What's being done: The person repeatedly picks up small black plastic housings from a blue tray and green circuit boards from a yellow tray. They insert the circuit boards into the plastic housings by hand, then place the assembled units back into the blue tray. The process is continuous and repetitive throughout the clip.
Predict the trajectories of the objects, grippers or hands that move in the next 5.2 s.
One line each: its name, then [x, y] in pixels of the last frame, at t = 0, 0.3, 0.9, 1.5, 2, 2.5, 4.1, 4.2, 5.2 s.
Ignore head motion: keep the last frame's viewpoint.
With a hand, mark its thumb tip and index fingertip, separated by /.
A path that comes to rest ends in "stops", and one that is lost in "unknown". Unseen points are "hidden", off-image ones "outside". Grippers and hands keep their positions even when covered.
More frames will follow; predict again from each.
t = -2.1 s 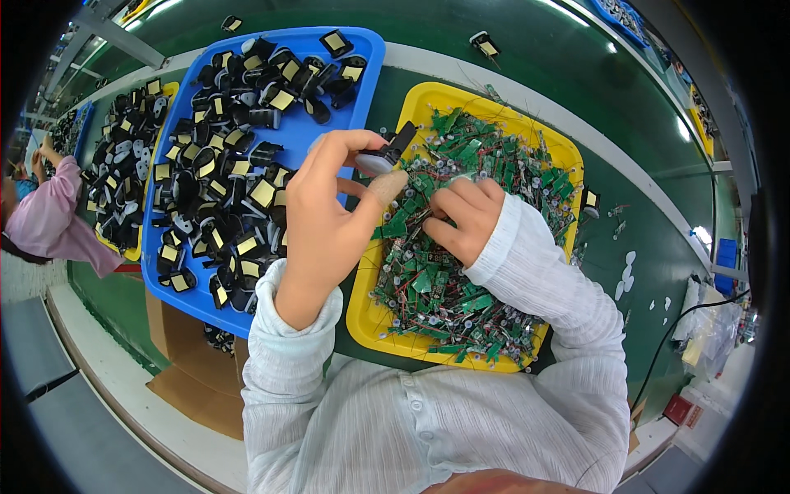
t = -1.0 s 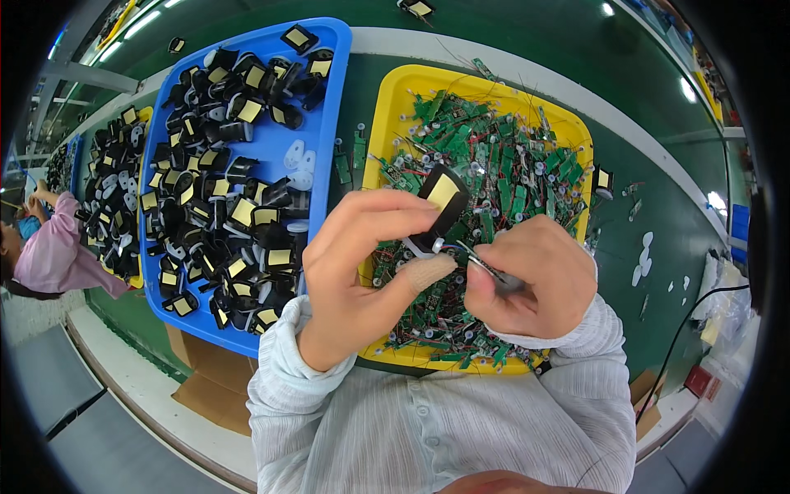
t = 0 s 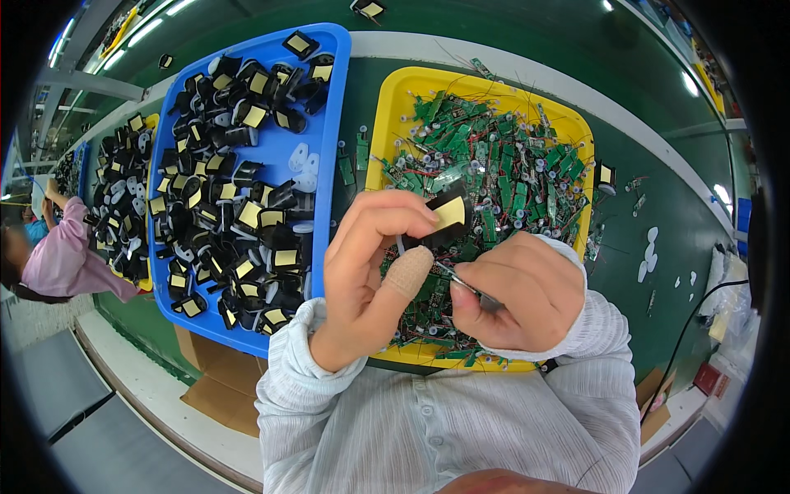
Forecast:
black plastic housing with yellow label: [442, 220] [433, 217] [432, 209] [431, 241] [435, 246] [435, 236] [513, 32] [511, 31] [441, 23]
green circuit board with wires: [462, 282] [436, 259] [447, 244] [471, 238] [464, 252] [456, 249] hidden hidden hidden
black plastic housing with yellow label: hidden hidden hidden hidden hidden hidden [217, 165] [216, 165] [325, 151]
left hand: [425, 258]/[426, 228] [409, 251]/[413, 222] [428, 254]/[415, 212] [418, 247]/[421, 197] [434, 254]/[431, 204] [434, 254]/[438, 189] [261, 174]/[232, 171] [258, 177]/[228, 172] [316, 175]/[323, 154]
right hand: [463, 278]/[471, 268] [449, 279]/[453, 254] [455, 268]/[456, 244] [480, 253]/[479, 225] [473, 263]/[474, 233] [465, 263]/[473, 251] [529, 45]/[528, 32] [530, 44]/[528, 29] [415, 241]/[413, 231]

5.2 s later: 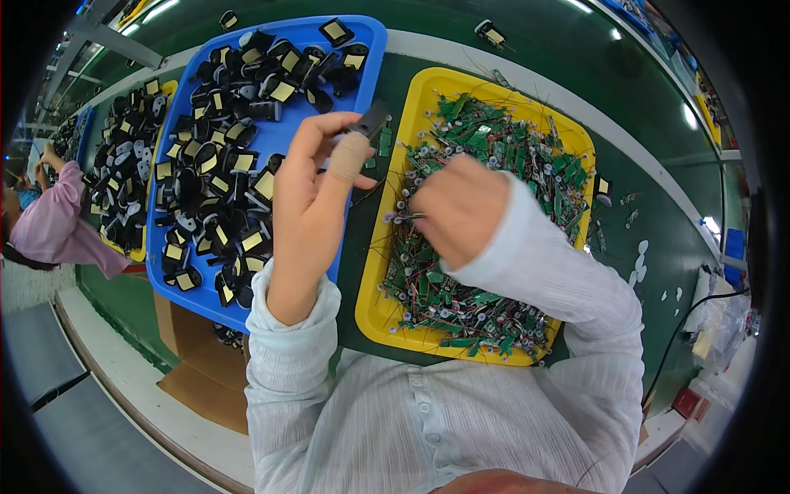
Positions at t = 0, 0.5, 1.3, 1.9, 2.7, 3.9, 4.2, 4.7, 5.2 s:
black plastic housing with yellow label: [368, 123] [477, 191] [477, 191] [484, 194] [486, 196] [494, 212] [491, 216] [477, 236] [486, 233]
green circuit board with wires: [413, 217] [507, 223] [497, 232] [492, 235] [485, 240] [486, 249] [485, 258] [513, 252] [503, 240]
left hand: [358, 143]/[364, 127] [475, 242]/[460, 197] [465, 240]/[459, 203] [456, 238]/[459, 212] [474, 249]/[464, 213] [477, 259]/[468, 227] [476, 262]/[464, 229] [467, 260]/[474, 201] [476, 249]/[480, 198]
right hand: [437, 223]/[437, 212] [517, 230]/[511, 224] [509, 254]/[503, 236] [489, 279]/[498, 225] [496, 252]/[498, 227] [489, 267]/[489, 246] [487, 272]/[488, 251] [520, 270]/[522, 254] [509, 257]/[512, 234]

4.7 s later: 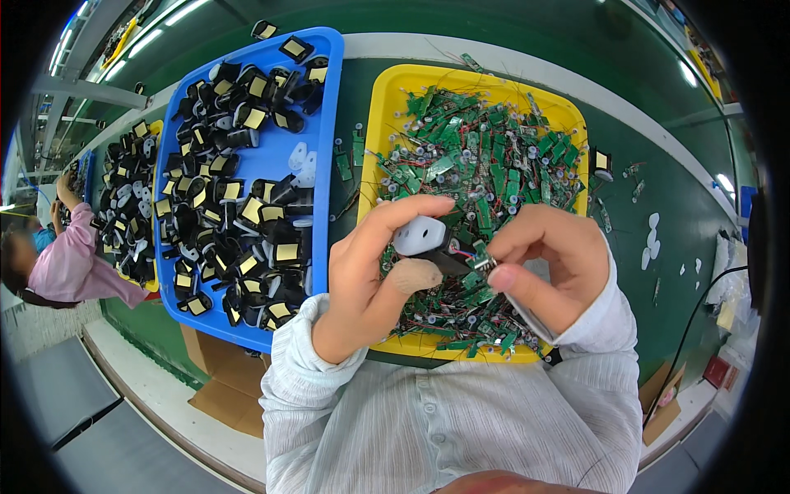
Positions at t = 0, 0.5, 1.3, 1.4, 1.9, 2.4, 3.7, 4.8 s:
black plastic housing with yellow label: [432, 247] [440, 244] [440, 243] [441, 242] [444, 223] [447, 226] [486, 25] [486, 25]
green circuit board with wires: [483, 257] [472, 244] [467, 249] [465, 251] [464, 239] [460, 248] hidden hidden
black plastic housing with yellow label: hidden hidden hidden hidden hidden hidden [283, 126] [391, 193]
left hand: [437, 268]/[435, 206] [437, 259]/[444, 202] [454, 261]/[442, 206] [457, 263]/[443, 201] [446, 262]/[451, 175] [457, 259]/[458, 186] [313, 143]/[281, 132] [414, 227]/[384, 201]
right hand: [492, 275]/[494, 257] [478, 262]/[484, 235] [475, 263]/[479, 249] [472, 262]/[472, 253] [472, 260]/[487, 250] [478, 263]/[484, 249] [562, 124]/[584, 136] [537, 202]/[535, 187]

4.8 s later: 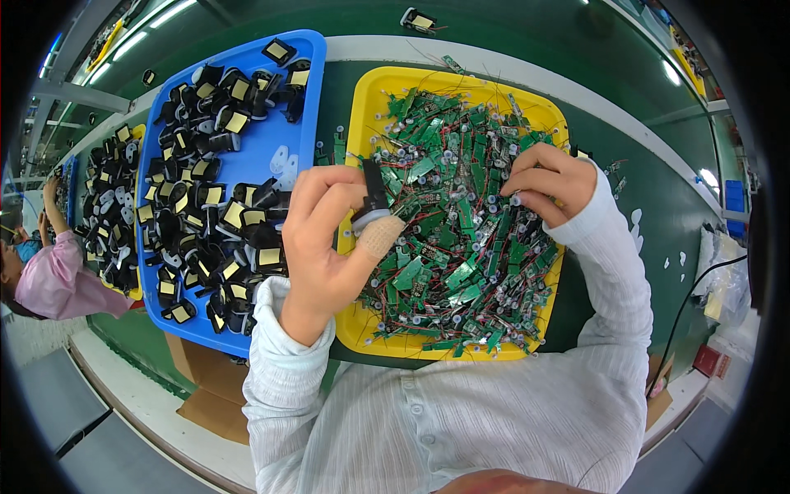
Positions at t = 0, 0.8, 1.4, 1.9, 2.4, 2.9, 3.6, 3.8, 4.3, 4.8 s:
black plastic housing with yellow label: [372, 195] [423, 206] [415, 201] [424, 212] [417, 205] [420, 215] [423, 246] [423, 250] [420, 255] [417, 236]
green circuit board with wires: hidden [469, 242] [461, 256] [445, 264] [441, 244] [438, 251] [454, 240] [454, 247] [449, 260] [448, 246]
left hand: [395, 228]/[365, 203] [417, 246]/[409, 207] [422, 249]/[404, 213] [404, 248]/[404, 223] [416, 250]/[403, 215] [423, 252]/[406, 210] [415, 250]/[418, 208] [418, 251]/[421, 213] [417, 266]/[417, 218] [420, 250]/[425, 197]
right hand: [517, 200]/[515, 185] [454, 236]/[462, 231] [442, 247]/[453, 244] [431, 268]/[440, 253] [459, 255]/[445, 237] [454, 263]/[446, 245] [463, 250]/[451, 224] [460, 268]/[458, 231] [457, 275]/[458, 261] [458, 266]/[458, 257]

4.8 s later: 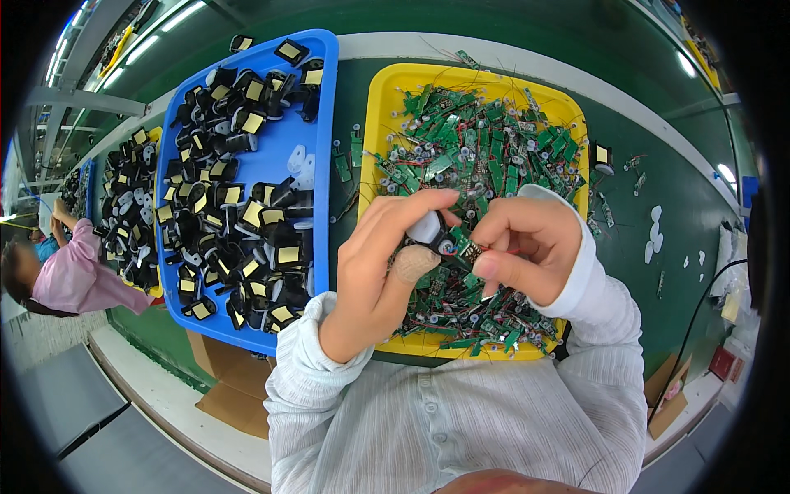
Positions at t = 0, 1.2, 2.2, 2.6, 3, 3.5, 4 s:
black plastic housing with yellow label: [434, 235] [445, 244] [463, 8] [468, 22] stops
green circuit board with wires: [465, 246] [457, 265] hidden hidden hidden hidden hidden
black plastic housing with yellow label: hidden hidden hidden [270, 182] [307, 194] [303, 172] [426, 210]
left hand: [437, 249]/[442, 196] [444, 269]/[464, 212] [286, 181]/[260, 196] [298, 191]/[266, 187] [305, 168]/[287, 178] [286, 167]/[290, 161] [439, 256]/[418, 212]
right hand: [475, 266]/[475, 257] [470, 279]/[482, 267] [510, 23]/[513, 18] [531, 45]/[536, 35] [516, 210]/[527, 187] [461, 240]/[480, 227] [463, 246]/[468, 237]

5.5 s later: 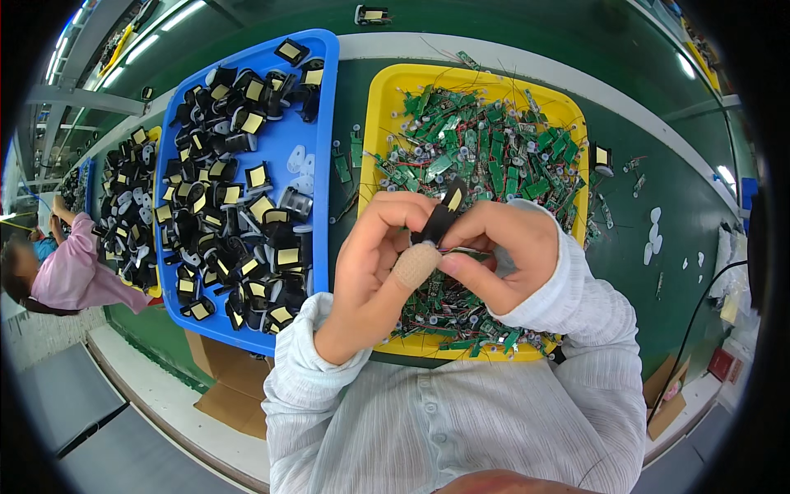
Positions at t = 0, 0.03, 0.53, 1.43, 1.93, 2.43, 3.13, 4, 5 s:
black plastic housing with yellow label: [442, 214] [441, 214] [416, 199] [431, 253] [428, 256] [436, 229] [507, 29] [487, 27] [487, 27]
green circuit board with wires: [467, 252] [464, 252] [443, 249] [459, 245] [457, 260] [457, 249] hidden hidden hidden
black plastic housing with yellow label: hidden hidden hidden hidden hidden hidden hidden [298, 131] [423, 199]
left hand: [434, 261]/[426, 223] [431, 258]/[424, 222] [426, 245]/[403, 212] [434, 262]/[426, 222] [446, 269]/[434, 229] [443, 259]/[439, 186] [285, 181]/[261, 175] [303, 153]/[291, 143] [444, 265]/[414, 223]
right hand: [448, 266]/[454, 245] [447, 265]/[452, 245] [444, 250]/[433, 255] [470, 260]/[472, 242] [463, 276]/[475, 252] [462, 262]/[478, 247] [527, 51]/[536, 45] [527, 135]/[526, 115] [458, 242]/[466, 234]

